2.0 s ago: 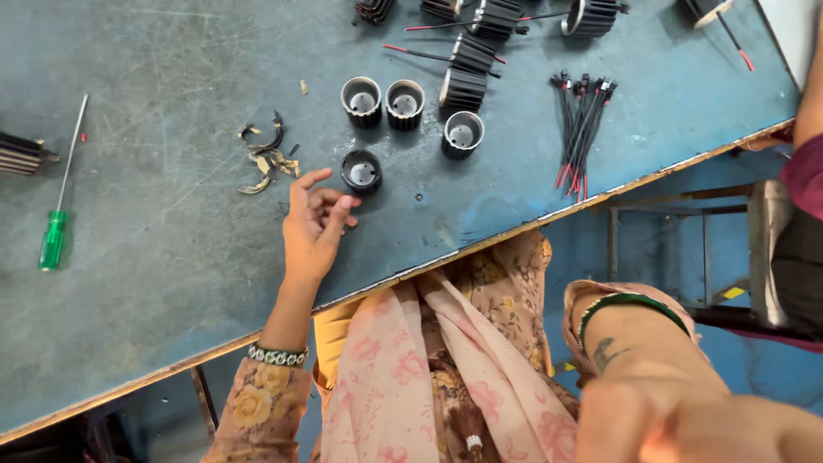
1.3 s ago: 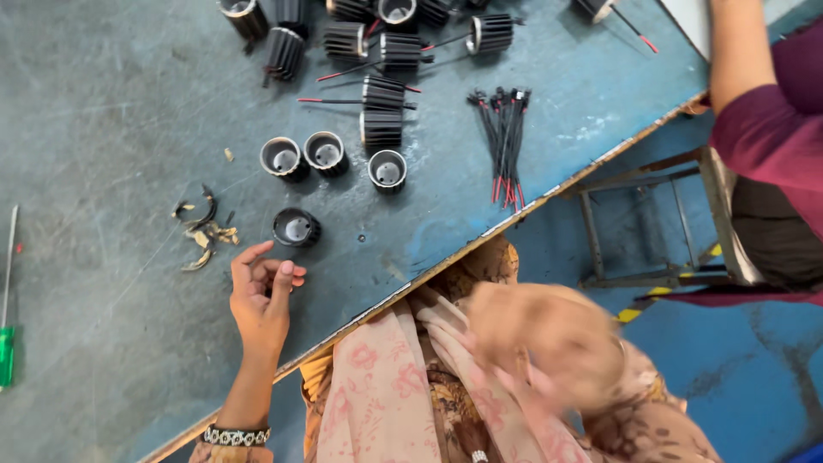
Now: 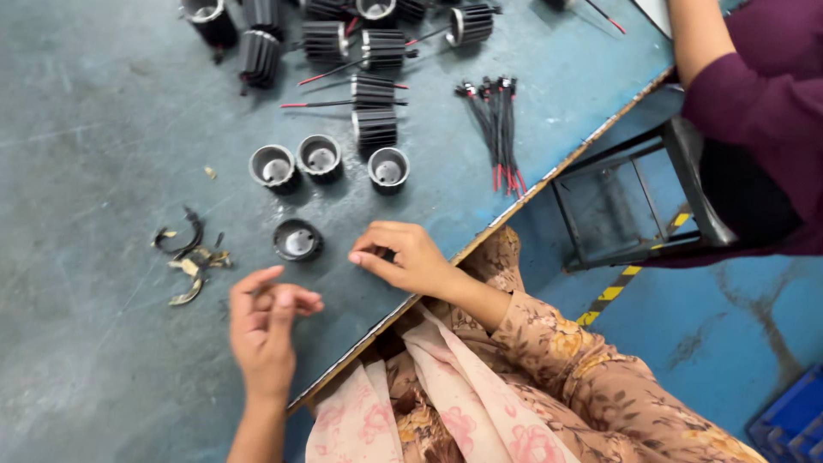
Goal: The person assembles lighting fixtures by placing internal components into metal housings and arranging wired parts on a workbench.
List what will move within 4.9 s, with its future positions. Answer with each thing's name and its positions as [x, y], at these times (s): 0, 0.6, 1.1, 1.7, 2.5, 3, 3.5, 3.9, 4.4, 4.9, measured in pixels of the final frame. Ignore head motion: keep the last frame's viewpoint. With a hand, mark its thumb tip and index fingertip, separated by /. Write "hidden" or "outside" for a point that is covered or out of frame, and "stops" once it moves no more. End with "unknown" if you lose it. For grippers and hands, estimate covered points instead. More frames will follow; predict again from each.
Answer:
black ribbed metal housing: [297, 239] [297, 239] [297, 239] [297, 239] [297, 239] [279, 243] [277, 246] [277, 246] [285, 239] [294, 264]
bundle of red-and-black wires: [496, 129] [496, 129] [488, 115] [482, 116] [481, 113] [475, 109] stops
left hand: [287, 289]/[277, 266] [208, 221]/[190, 204] [213, 219]/[198, 207] [216, 229]/[202, 207] [298, 268]/[230, 203] [308, 264]/[242, 202] [260, 235]/[207, 201] [253, 234]/[223, 214] [321, 263]/[257, 198] [282, 260]/[258, 235]
right hand: [356, 257]/[358, 253] [549, 110]/[550, 103] [513, 126]/[485, 121] [490, 119]/[486, 103] [508, 125]/[507, 120] [507, 123]/[502, 117] [493, 132]/[498, 118] [496, 128]/[501, 116] [349, 262]/[340, 215] [316, 273]/[298, 230]

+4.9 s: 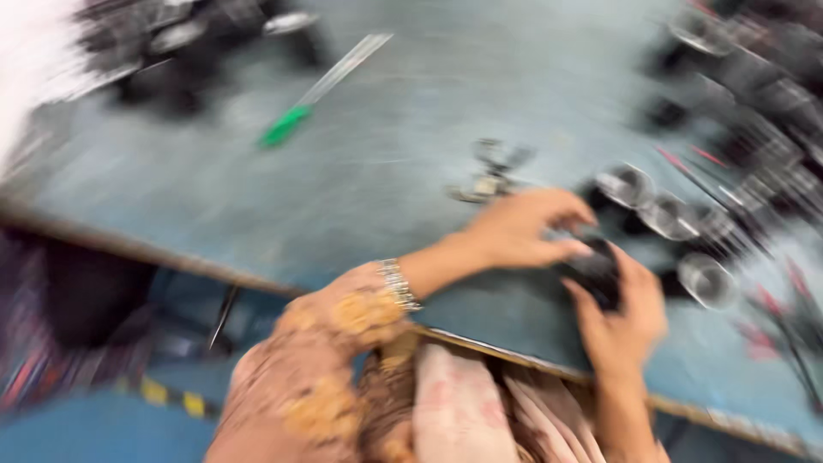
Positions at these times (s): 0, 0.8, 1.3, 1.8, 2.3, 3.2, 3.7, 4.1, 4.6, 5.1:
black ribbed metal housing: [592, 268] [602, 269] [603, 267] [594, 273] [608, 280] [602, 275] [595, 278] [610, 275] [613, 280] [611, 296]
left hand: [585, 255]/[588, 222] [578, 217]/[587, 197] [579, 247]/[575, 234] [577, 247]/[578, 241] [559, 203]/[574, 193] [583, 250]/[580, 236] [567, 254]/[560, 236] [587, 252]/[591, 217] [576, 255]/[571, 241] [581, 249]/[575, 238]
right hand: [574, 283]/[617, 251] [573, 284]/[621, 250] [580, 281]/[626, 254] [581, 286]/[613, 268] [585, 288]/[632, 273] [580, 288]/[627, 271] [579, 307]/[605, 262] [598, 303]/[616, 263] [631, 306]/[607, 272] [646, 321]/[601, 285]

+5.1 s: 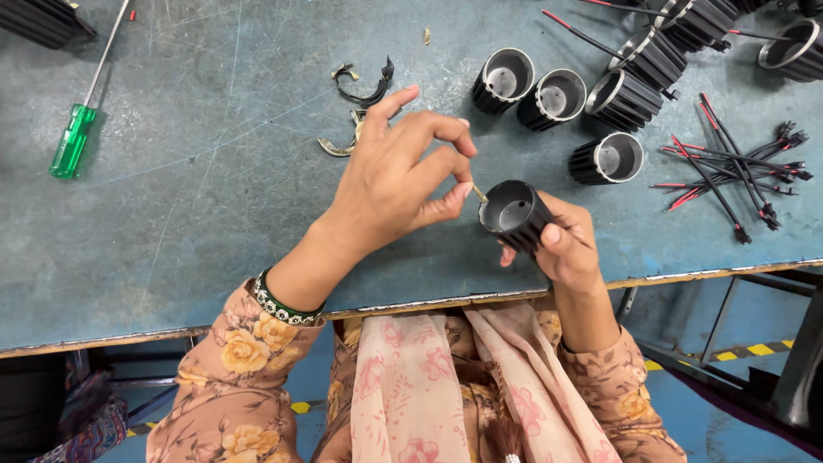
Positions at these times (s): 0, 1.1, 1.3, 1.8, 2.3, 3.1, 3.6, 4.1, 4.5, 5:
black ribbed metal housing: [517, 215] [517, 205] [518, 207] [522, 211] [522, 212] [521, 203] [524, 187] [519, 179] [529, 179] [538, 195]
left hand: [466, 184]/[453, 177] [320, 67]/[336, 38] [320, 58]/[346, 34] [324, 62]/[351, 38] [334, 77]/[363, 27] [415, 107]/[398, 58] [491, 214]/[487, 193] [464, 168]/[469, 147] [463, 154]/[462, 107] [477, 159]/[475, 126]
right hand: [555, 232]/[508, 201] [556, 210]/[509, 201] [557, 214]/[508, 199] [561, 218]/[513, 203] [558, 219]/[511, 204] [555, 212]/[515, 191] [547, 209]/[522, 179] [546, 201]/[526, 185] [530, 209]/[543, 175] [510, 214]/[537, 170]

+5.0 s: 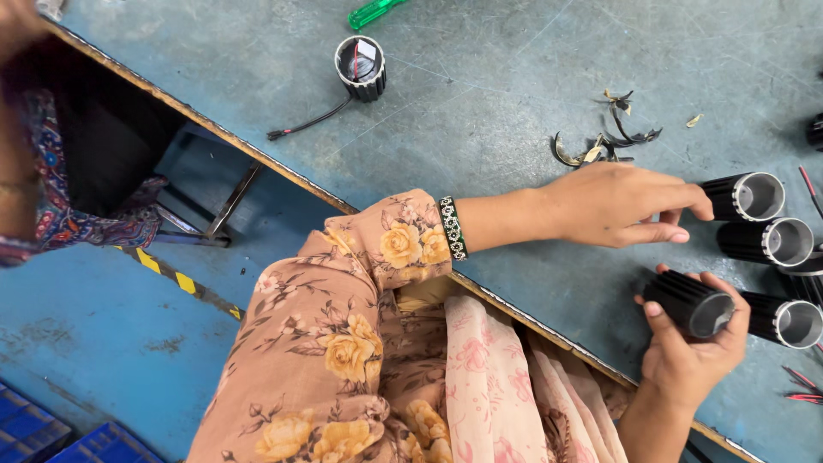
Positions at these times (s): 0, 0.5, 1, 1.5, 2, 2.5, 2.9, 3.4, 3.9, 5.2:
black ribbed metal housing: [688, 304] [677, 299] [652, 291] [648, 293] [648, 292] [643, 290] [642, 288] [641, 288] [636, 284] [644, 278]
wired black housing with white insert: [360, 67] [360, 67] [360, 67] [436, 100] [544, 147] [564, 170] [567, 173] [567, 174] [562, 187] hidden
left hand: [683, 241]/[702, 216] [679, 241]/[695, 216] [478, 137]/[396, 42] [454, 121]/[400, 43] [547, 188]/[510, 90] [566, 206]/[537, 120] [568, 207]/[542, 126] [566, 206]/[545, 128] [566, 233]/[549, 117] unknown
right hand: [648, 302]/[702, 284] [636, 300]/[689, 277] [612, 296]/[667, 272] [612, 297]/[660, 271] [610, 295]/[661, 265] [606, 293]/[657, 262] [605, 290]/[655, 260] [605, 293]/[655, 260] [601, 288]/[654, 258] [610, 285]/[676, 259]

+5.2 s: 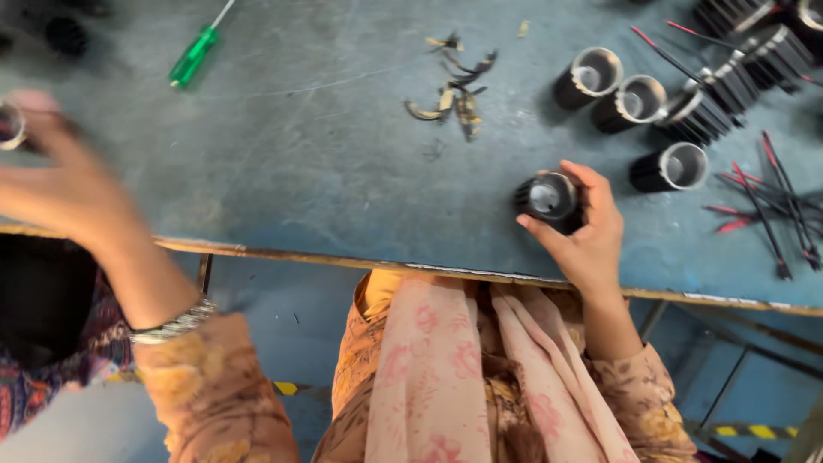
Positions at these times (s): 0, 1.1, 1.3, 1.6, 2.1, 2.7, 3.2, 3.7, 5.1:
black ribbed metal housing: [548, 199] [574, 205] [572, 209] [574, 214] [572, 211] [588, 204] [580, 201] [576, 200] [562, 211]
right hand: [523, 220]/[567, 169] [538, 230]/[607, 170] [546, 234]/[614, 174] [532, 235]/[617, 172] [538, 226]/[621, 177] [565, 229]/[639, 174] [606, 200]/[620, 186] [589, 188]/[605, 182] [580, 183]/[581, 179]

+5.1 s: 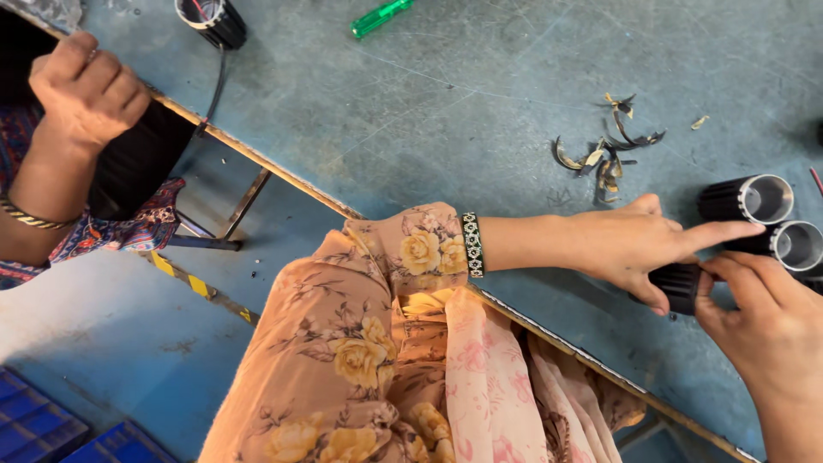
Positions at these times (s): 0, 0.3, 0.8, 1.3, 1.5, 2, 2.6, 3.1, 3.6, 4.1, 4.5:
black ribbed metal housing: [676, 286] [685, 288] [710, 282] [700, 289] [691, 287] [688, 280] [707, 265] [713, 224] [687, 210] [705, 219] [699, 231]
wired black housing with white insert: [211, 18] [211, 18] [211, 18] [211, 18] [211, 18] [211, 18] [211, 18] [211, 18] outside outside outside
left hand: [658, 313]/[754, 227] [666, 315]/[753, 227] [679, 303]/[769, 225] [679, 309]/[767, 227] [683, 301]/[747, 228] [670, 322]/[770, 219] [678, 300]/[780, 209] [698, 255]/[728, 150] [677, 254]/[720, 176] [695, 260]/[733, 167] [690, 269]/[730, 177]
right hand: [710, 267]/[715, 263] [720, 280]/[724, 273] [752, 293]/[766, 275] [739, 285]/[751, 281] [732, 280]/[741, 277] [722, 283]/[732, 275] [750, 276]/[739, 276] [547, 215]/[577, 144] outside outside outside

